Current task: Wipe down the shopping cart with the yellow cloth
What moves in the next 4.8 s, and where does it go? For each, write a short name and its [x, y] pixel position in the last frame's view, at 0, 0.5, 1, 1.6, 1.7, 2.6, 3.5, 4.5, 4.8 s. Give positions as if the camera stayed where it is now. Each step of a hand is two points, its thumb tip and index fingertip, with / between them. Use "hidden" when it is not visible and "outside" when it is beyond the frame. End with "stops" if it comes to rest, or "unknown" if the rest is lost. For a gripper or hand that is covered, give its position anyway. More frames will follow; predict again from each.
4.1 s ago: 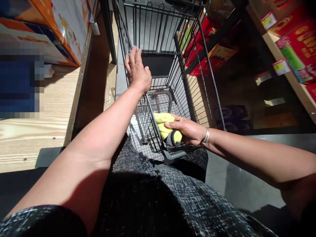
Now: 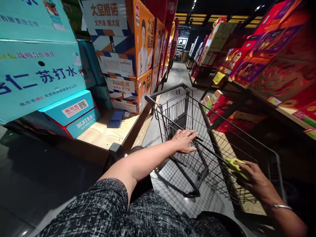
black wire shopping cart: [202, 145] [210, 141] [209, 137] [188, 124] [186, 123] [198, 131] [214, 139] [216, 139] [209, 138]
yellow cloth: [236, 167] [204, 128] [193, 124] [169, 123] [169, 123] [167, 122] [176, 141] [182, 133] [225, 144]
left hand: [195, 148]/[196, 133] [169, 137]/[168, 129] [162, 133]/[168, 118] [127, 119]/[121, 112] [126, 118]/[121, 111] [156, 134]/[166, 118] unknown
right hand: [232, 171]/[229, 165] [199, 134]/[203, 126] [187, 129]/[192, 122] [169, 128]/[168, 121] [169, 128]/[167, 121] [166, 128]/[165, 123] [176, 145]/[173, 143] [186, 142]/[181, 134] [223, 153]/[221, 144]

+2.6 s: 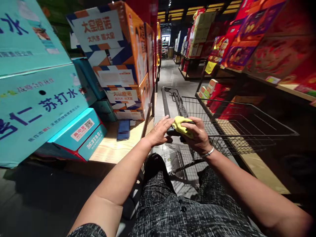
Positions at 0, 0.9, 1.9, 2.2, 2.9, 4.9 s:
black wire shopping cart: [217, 128] [233, 133] [234, 132] [226, 132] [215, 126] [208, 124]
yellow cloth: [182, 126] [193, 141] [197, 132] [242, 135] [176, 136] [201, 150]
right hand: [182, 132]/[181, 127] [194, 146]/[190, 145] [203, 141]/[196, 133] [242, 144]/[237, 135] [178, 141]/[173, 140] [203, 154]/[201, 153]

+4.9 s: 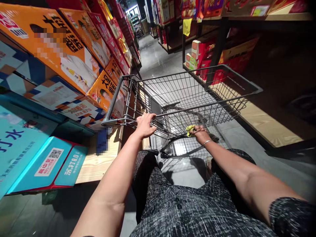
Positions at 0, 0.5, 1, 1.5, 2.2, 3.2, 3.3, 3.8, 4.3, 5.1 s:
black wire shopping cart: [180, 105] [182, 99] [180, 100] [180, 100] [180, 103] [184, 95] [182, 94] [181, 92] [181, 91] [178, 93]
yellow cloth: [190, 130] [171, 114] [224, 96] [200, 101] [226, 98] [200, 115] [200, 121] [219, 101] [214, 127] [224, 125]
left hand: [153, 127]/[156, 117] [166, 123]/[168, 114] [168, 122]/[171, 115] [167, 119]/[169, 113] [175, 121]/[177, 108] [182, 113]/[190, 102] [182, 113]/[190, 102] [186, 110]/[189, 103] [192, 111]/[198, 101] [192, 111]/[198, 102]
right hand: [192, 134]/[190, 134] [176, 116]/[169, 114] [228, 101]/[225, 94] [206, 106]/[200, 101] [231, 104]/[228, 99] [203, 119]/[198, 116] [203, 125]/[198, 124] [220, 108]/[214, 102] [220, 130]/[214, 127] [227, 130]/[223, 126]

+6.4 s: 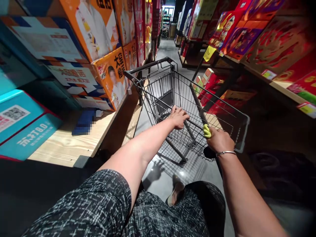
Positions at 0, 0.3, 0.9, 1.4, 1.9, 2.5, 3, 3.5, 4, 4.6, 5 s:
black wire shopping cart: [188, 111] [189, 114] [182, 113] [183, 113] [183, 106] [183, 106] [182, 111] [183, 114] stops
yellow cloth: [207, 132] [205, 136] [199, 156] [197, 166] [215, 154] [190, 160] [190, 138] [211, 149] [201, 144] [204, 151] [179, 153]
left hand: [182, 125]/[188, 119] [187, 130]/[187, 123] [188, 124]/[183, 124] [186, 121]/[183, 123] [184, 116]/[182, 119] [184, 116]/[183, 118] [182, 135]/[192, 132] [174, 132]/[181, 132] [197, 151]/[199, 148] [191, 134]/[186, 143] [182, 133]/[180, 142]
right hand: [210, 136]/[208, 132] [208, 142]/[206, 136] [207, 166]/[198, 159] [198, 171]/[192, 170] [213, 163]/[209, 158] [194, 167]/[188, 164] [194, 144]/[188, 138] [213, 155]/[209, 149] [202, 150]/[200, 147] [203, 157]/[202, 154] [178, 158]/[171, 154]

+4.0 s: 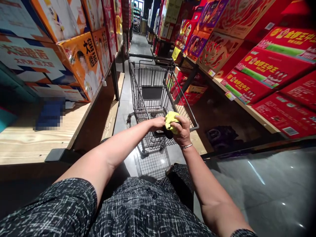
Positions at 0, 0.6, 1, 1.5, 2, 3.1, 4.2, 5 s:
yellow cloth: [171, 121] [174, 128] [156, 132] [150, 146] [159, 136] [161, 130] [153, 125] [156, 141]
left hand: [169, 128]/[170, 125] [164, 116]/[161, 125] [158, 116]/[157, 125] [158, 118]/[155, 126] [153, 123]/[152, 123] [150, 116]/[151, 115] [146, 128]/[151, 118] [151, 125]/[152, 123]
right hand: [172, 126]/[171, 124] [174, 132]/[173, 130] [156, 137]/[151, 135] [149, 150]/[144, 149] [158, 141]/[154, 138] [159, 135]/[156, 133] [153, 130]/[148, 127] [155, 144]/[152, 143]

